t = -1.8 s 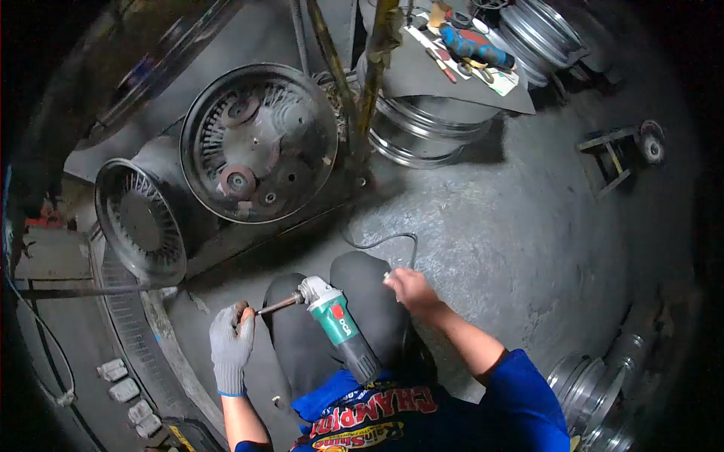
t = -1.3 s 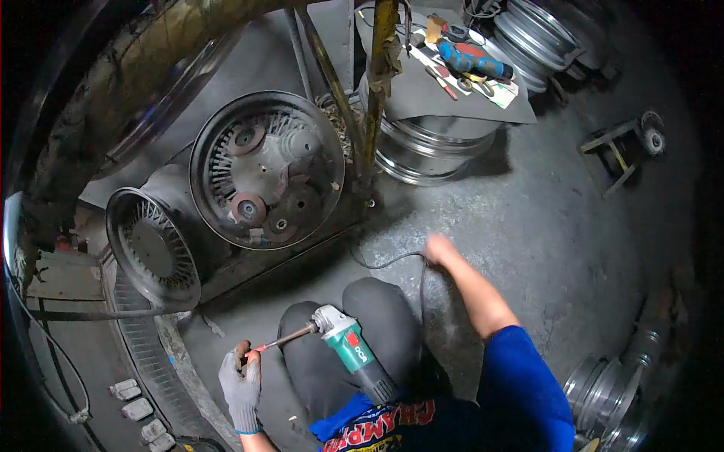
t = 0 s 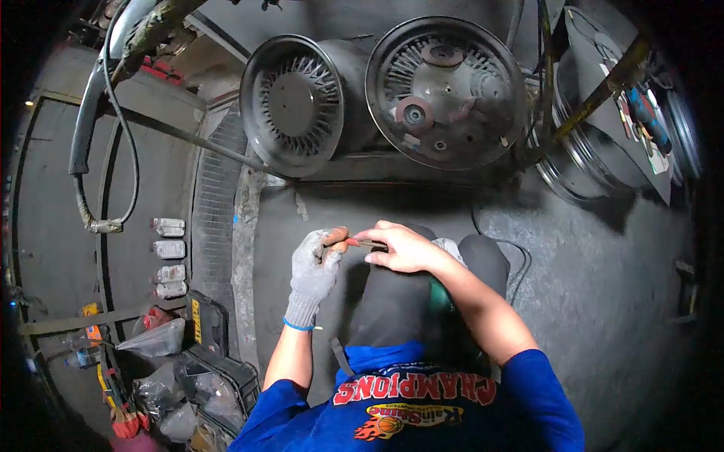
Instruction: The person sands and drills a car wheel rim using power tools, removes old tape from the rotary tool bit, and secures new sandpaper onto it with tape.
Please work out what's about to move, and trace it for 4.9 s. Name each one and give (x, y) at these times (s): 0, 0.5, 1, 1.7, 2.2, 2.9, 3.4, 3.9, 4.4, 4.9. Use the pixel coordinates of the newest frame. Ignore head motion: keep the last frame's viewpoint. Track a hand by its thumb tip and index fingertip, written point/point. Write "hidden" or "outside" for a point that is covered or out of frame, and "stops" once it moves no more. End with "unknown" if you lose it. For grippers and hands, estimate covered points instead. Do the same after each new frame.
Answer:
green angle grinder with long shaft: (441, 285) (438, 281) (439, 281) (443, 267) (447, 271) (447, 272) (446, 272) (444, 272) (444, 271) (438, 284)
small red sandpaper piece: (353, 242) (343, 240) (353, 233) (341, 258) (346, 244) stops
left hand: (344, 245)/(342, 233) (333, 242)/(331, 222) (355, 245)/(351, 227) (343, 262)/(345, 256) (345, 245)/(345, 234) (350, 245)/(352, 235) stops
right hand: (368, 259)/(360, 240) (353, 238)/(355, 232) (363, 231)/(376, 228) (366, 246)/(368, 230) (372, 245)/(370, 239) (373, 247)/(372, 240) (372, 250)/(369, 240) (371, 248)/(365, 237) (370, 248)/(364, 239) (360, 241)/(361, 238)

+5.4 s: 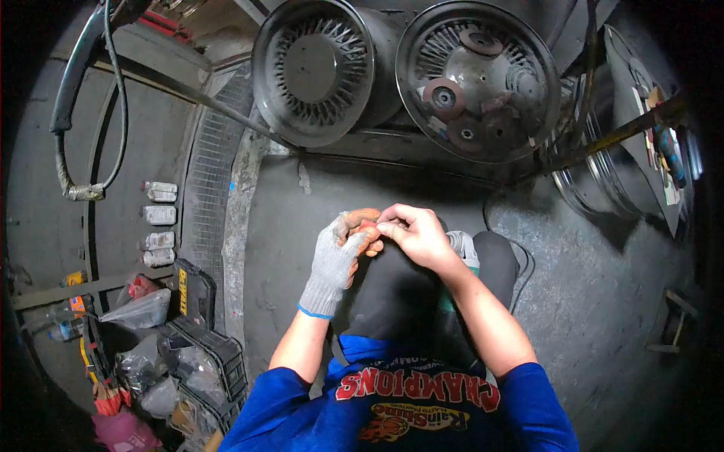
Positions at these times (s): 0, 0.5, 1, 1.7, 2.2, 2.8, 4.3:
green angle grinder with long shaft: (463, 271) (464, 268) (452, 289) (461, 292) (460, 280) (462, 291) (458, 268)

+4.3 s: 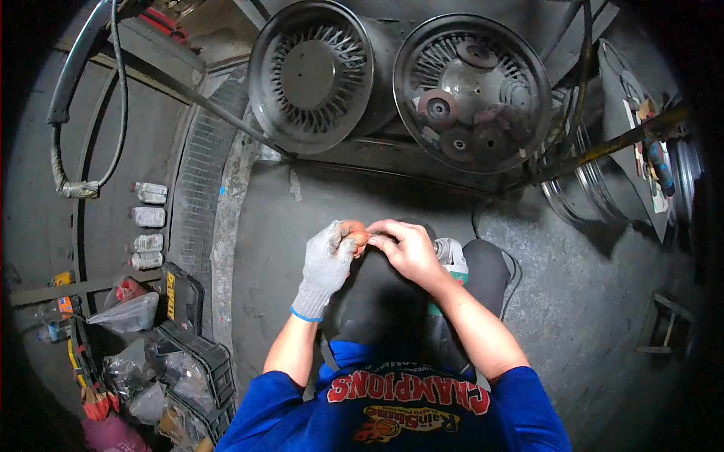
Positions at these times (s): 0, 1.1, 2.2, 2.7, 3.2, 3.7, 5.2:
green angle grinder with long shaft: (451, 275) hidden (463, 257) (464, 254) (464, 252) (466, 254) (468, 257)
small red sandpaper piece: (362, 235) (385, 274) (387, 286) (390, 283) (390, 280) (391, 279) (382, 279)
left hand: (360, 236)/(362, 230) (381, 287)/(380, 263) (382, 297)/(378, 279) (383, 291)/(383, 272) (388, 288)/(385, 269) (395, 294)/(389, 265) (381, 292)/(374, 268)
right hand: (372, 239)/(372, 230) (398, 278)/(395, 268) (396, 291)/(393, 278) (398, 286)/(396, 277) (402, 285)/(403, 279) (398, 284)/(408, 275) (395, 286)/(413, 270)

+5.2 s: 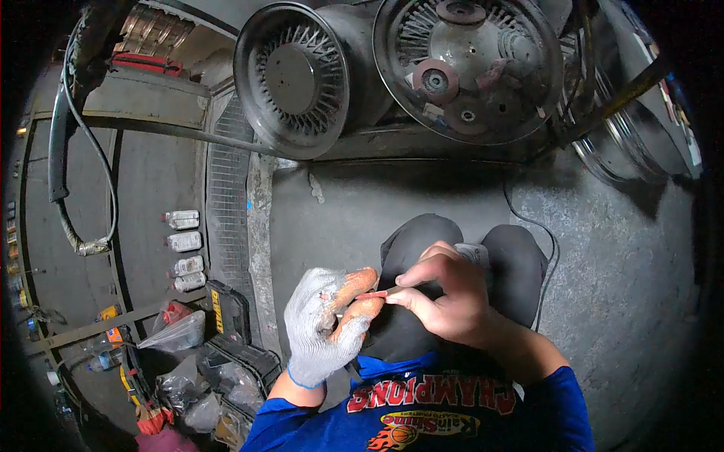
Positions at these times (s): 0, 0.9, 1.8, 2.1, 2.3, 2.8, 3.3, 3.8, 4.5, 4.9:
green angle grinder with long shaft: (474, 259) (473, 257) (466, 258) (467, 260) (469, 260) (473, 260) (472, 259) (467, 261) (471, 261) (466, 313)
small red sandpaper piece: (372, 295) (379, 292) (377, 294) (379, 298) (382, 296) (383, 295) (384, 296) (382, 296) (384, 300) (391, 300)
left hand: (374, 308)/(362, 284) (381, 306)/(371, 280) (380, 305)/(368, 288) (385, 312)/(370, 287) (383, 310)/(368, 284) (380, 307)/(371, 288) (386, 309)/(378, 296) (381, 307)/(367, 293) (391, 313)/(375, 294) (392, 315)/(384, 304)
right hand: (390, 299)/(404, 283) (394, 295)/(394, 284) (390, 294)/(384, 284) (394, 296)/(388, 291) (393, 298)/(389, 289) (393, 299)/(388, 287) (395, 298)/(389, 291) (391, 301)/(391, 292) (399, 300)/(392, 293) (407, 306)/(394, 299)

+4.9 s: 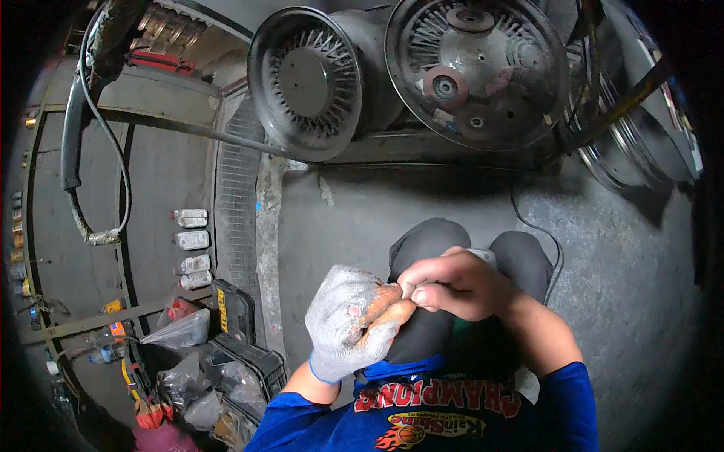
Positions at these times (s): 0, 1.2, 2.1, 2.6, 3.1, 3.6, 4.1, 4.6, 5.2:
green angle grinder with long shaft: (473, 311) (481, 263) (477, 257) (481, 256) (483, 260) (477, 317) stops
small red sandpaper piece: (400, 297) (400, 293) (400, 288) (399, 287) (397, 285) (398, 282) (409, 286) (406, 276) (413, 275)
left hand: (401, 312)/(393, 300) (394, 305)/(384, 287) (391, 300)/(388, 284) (415, 297)/(401, 268) (391, 293)/(387, 274) (396, 285)/(392, 270) (411, 291)/(406, 272) (407, 283)/(407, 266) (410, 290)/(393, 263)
right hand: (416, 302)/(403, 296) (406, 297)/(399, 284) (405, 292)/(401, 275) (411, 285)/(405, 275) (406, 286)/(407, 273) (414, 295)/(412, 276) (425, 290)/(420, 278) (422, 282)/(420, 268) (427, 274)/(424, 263)

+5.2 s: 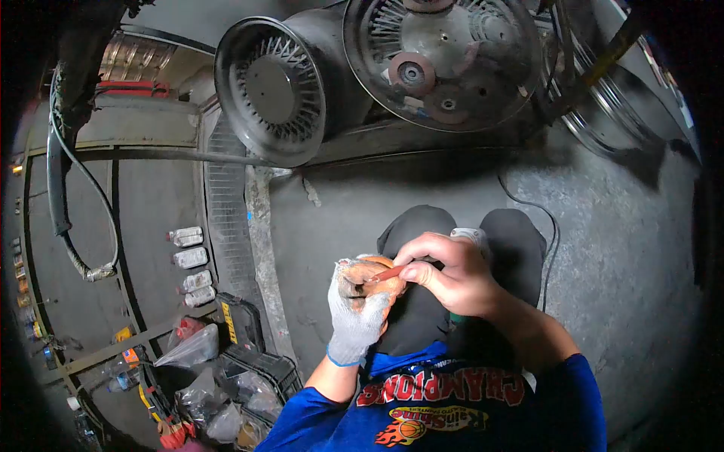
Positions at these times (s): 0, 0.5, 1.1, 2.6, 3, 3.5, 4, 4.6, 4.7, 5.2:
green angle grinder with long shaft: (462, 310) (460, 316) (471, 308) (477, 313) (487, 314) (486, 307) (493, 309) (498, 327) (505, 333) (503, 325)
small red sandpaper piece: (389, 273) (383, 277) (394, 279) (415, 284) (431, 275) (422, 265) (418, 261) (433, 304) (444, 319) (438, 316)
left hand: (389, 288)/(370, 262) (389, 283)/(376, 264) (404, 283)/(393, 264) (443, 282)/(391, 247) (442, 284)/(434, 255) (438, 280)/(425, 250) (440, 270)/(426, 245) (434, 325)/(426, 291) (442, 342)/(431, 310) (436, 345)/(429, 317)
right hand: (401, 271)/(397, 260) (396, 271)/(396, 262) (406, 276)/(402, 272) (426, 280)/(427, 275) (435, 281)/(419, 281) (427, 259)/(427, 276) (441, 266)/(429, 277) unknown

